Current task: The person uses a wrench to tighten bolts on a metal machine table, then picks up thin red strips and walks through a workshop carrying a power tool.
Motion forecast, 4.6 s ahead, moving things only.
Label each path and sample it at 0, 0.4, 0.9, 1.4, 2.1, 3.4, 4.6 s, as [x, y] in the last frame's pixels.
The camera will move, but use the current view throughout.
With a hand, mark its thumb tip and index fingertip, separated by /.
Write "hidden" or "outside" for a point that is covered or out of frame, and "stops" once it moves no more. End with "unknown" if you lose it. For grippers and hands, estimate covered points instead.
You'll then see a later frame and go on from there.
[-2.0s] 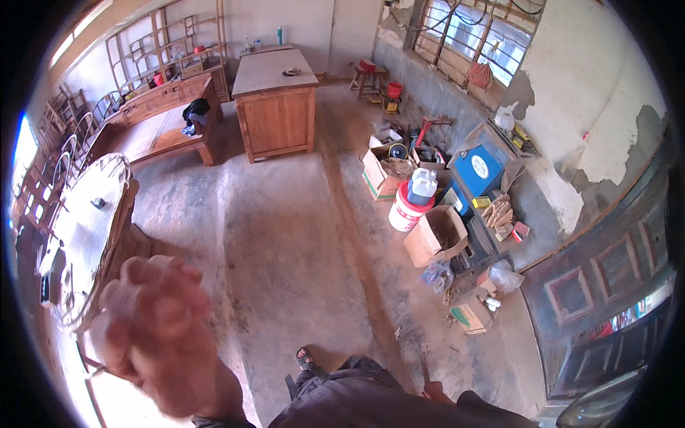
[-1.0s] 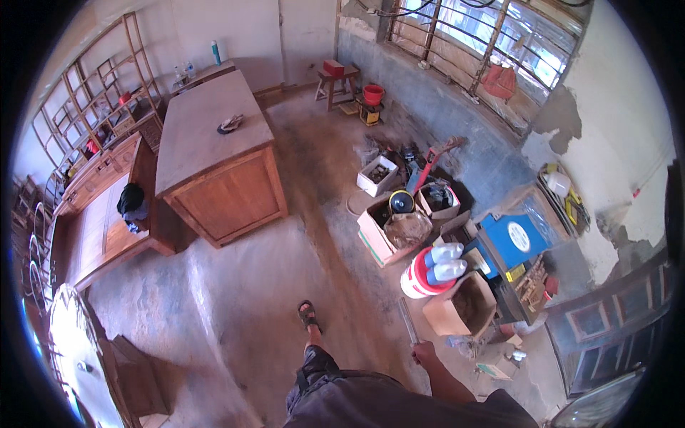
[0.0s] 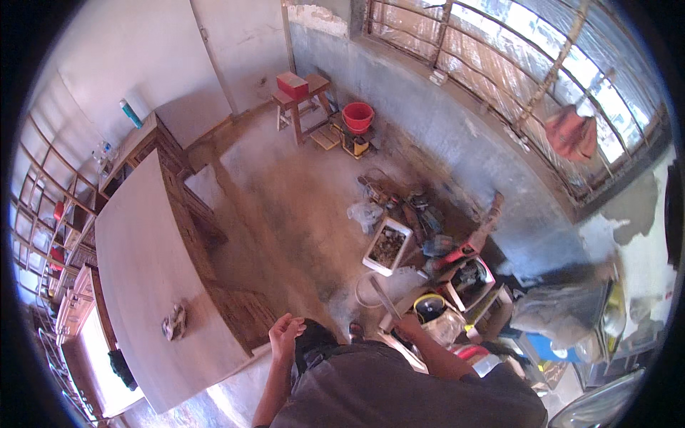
long thin red and grey metal strips: [389, 304] [286, 191] [279, 146] [276, 140] [284, 119] [331, 118] [334, 119]
red plastic bucket: [358, 117] [358, 117] [358, 117] [358, 117] [373, 127] [382, 161] [382, 161]
grey and yellow benchtop planer machine: [349, 137] [349, 137] [349, 137] [349, 137] [349, 137] [353, 139] [338, 146]
left hand: [295, 320]/[294, 314] [297, 195]/[305, 200] [280, 145]/[283, 147] [276, 140]/[279, 142] [283, 121]/[284, 122] [334, 122]/[332, 124] [335, 121]/[331, 125]
right hand: [394, 328]/[398, 331] [302, 213]/[302, 219] [343, 150]/[339, 152] [371, 143]/[371, 144] [371, 145]/[372, 147] [377, 158]/[379, 162] [348, 163]/[346, 166]

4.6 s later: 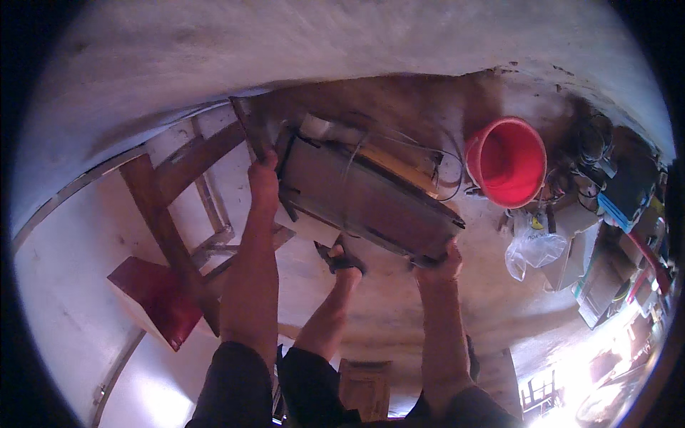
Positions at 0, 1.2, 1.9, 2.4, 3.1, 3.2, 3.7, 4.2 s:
long thin red and grey metal strips: [258, 144] [257, 164] [335, 207] [329, 195] [341, 210] [348, 215] [365, 214] [345, 217]
left hand: [269, 147]/[271, 154] [275, 159]/[284, 157] [353, 194]/[346, 184] [351, 187]/[335, 177] [359, 203]/[350, 195] [369, 206]/[366, 201] [375, 212]/[372, 232] [256, 130]/[269, 137]
right hand: [453, 241]/[437, 223] [446, 232]/[443, 219] [433, 259]/[437, 255] [364, 247]/[369, 240] [372, 277]/[376, 263] [375, 277]/[382, 256] [445, 259]/[440, 250] [461, 233]/[445, 220]

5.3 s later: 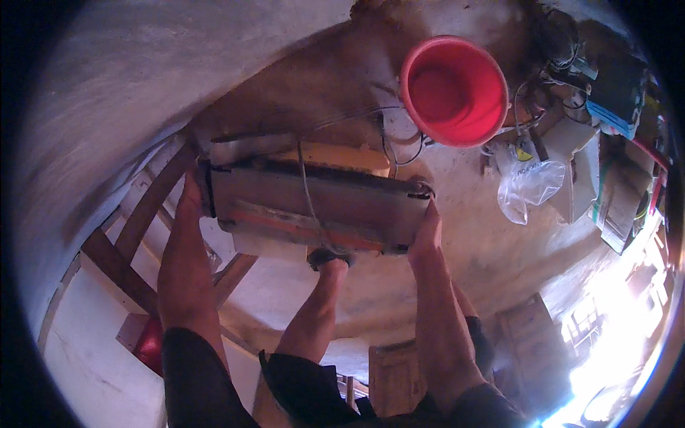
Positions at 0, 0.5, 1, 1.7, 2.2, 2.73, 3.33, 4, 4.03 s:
long thin red and grey metal strips: [307, 226] [332, 300] outside outside [610, 352] [644, 324] [658, 294] hidden hidden
grey and yellow benchtop planer machine: [316, 205] [342, 265] [419, 404] [559, 406] [612, 342] [642, 318] [657, 290] hidden hidden
left hand: [189, 159]/[218, 161] [199, 191]/[227, 191] [173, 276]/[230, 259] unknown
right hand: [428, 192]/[412, 188] [483, 272]/[453, 261] [523, 399]/[508, 390] [544, 420]/[547, 415] [575, 390]/[582, 379] [613, 354]/[617, 343] [639, 321]/[642, 312] unknown

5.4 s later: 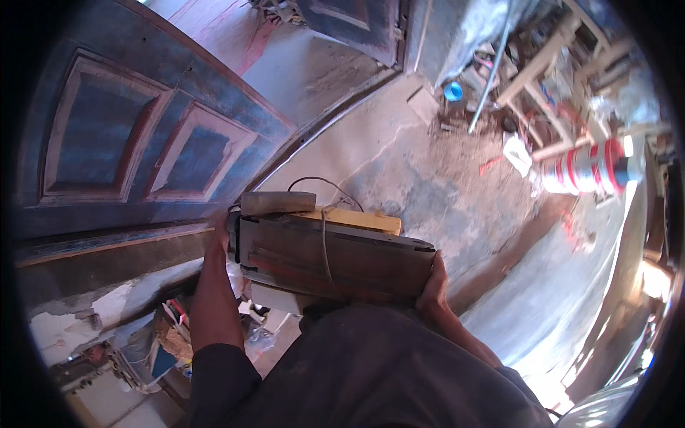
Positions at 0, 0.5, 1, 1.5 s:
long thin red and grey metal strips: [316, 273] [301, 120] [297, 33] [253, 21]
grey and yellow benchtop planer machine: [332, 255] [333, 103] [307, 24] [260, 12]
left hand: [232, 210]/[247, 211] [251, 107]/[261, 111] [245, 47]/[254, 47] [211, 46]/[221, 46]
right hand: [440, 254]/[414, 250] [427, 69]/[403, 71] outside outside

